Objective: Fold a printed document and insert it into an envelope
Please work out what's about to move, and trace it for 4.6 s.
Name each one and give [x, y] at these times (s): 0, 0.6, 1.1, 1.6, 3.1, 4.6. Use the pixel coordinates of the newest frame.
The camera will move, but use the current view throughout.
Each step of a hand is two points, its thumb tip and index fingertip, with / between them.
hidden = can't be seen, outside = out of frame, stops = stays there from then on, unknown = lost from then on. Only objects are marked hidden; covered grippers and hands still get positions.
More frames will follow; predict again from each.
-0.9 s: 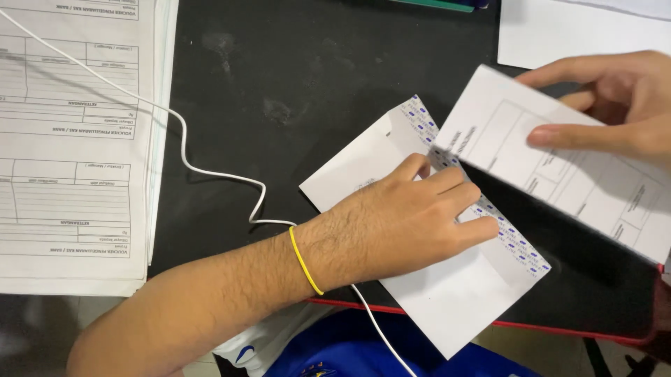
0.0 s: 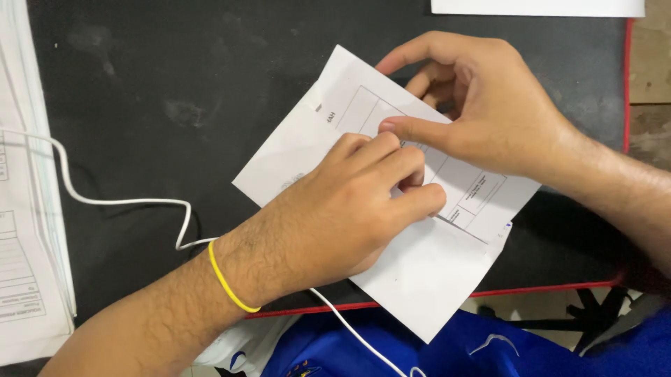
folded printed document: [416, 150] [418, 150] [400, 161] [394, 180] hidden hidden
white envelope with blue-patterned flap: [372, 205] [388, 190] [387, 188] [388, 201] [341, 193] outside
left hand: [383, 187]/[413, 209] [404, 187]/[422, 207] [392, 178]/[418, 195] [432, 192]/[422, 204] [288, 148]/[287, 110] [470, 14]/outside
right hand: [381, 127]/[380, 76] [405, 118]/[398, 66] [406, 140]/[373, 105] [399, 155]/[366, 134] [401, 178]/[391, 143] [576, 10]/outside

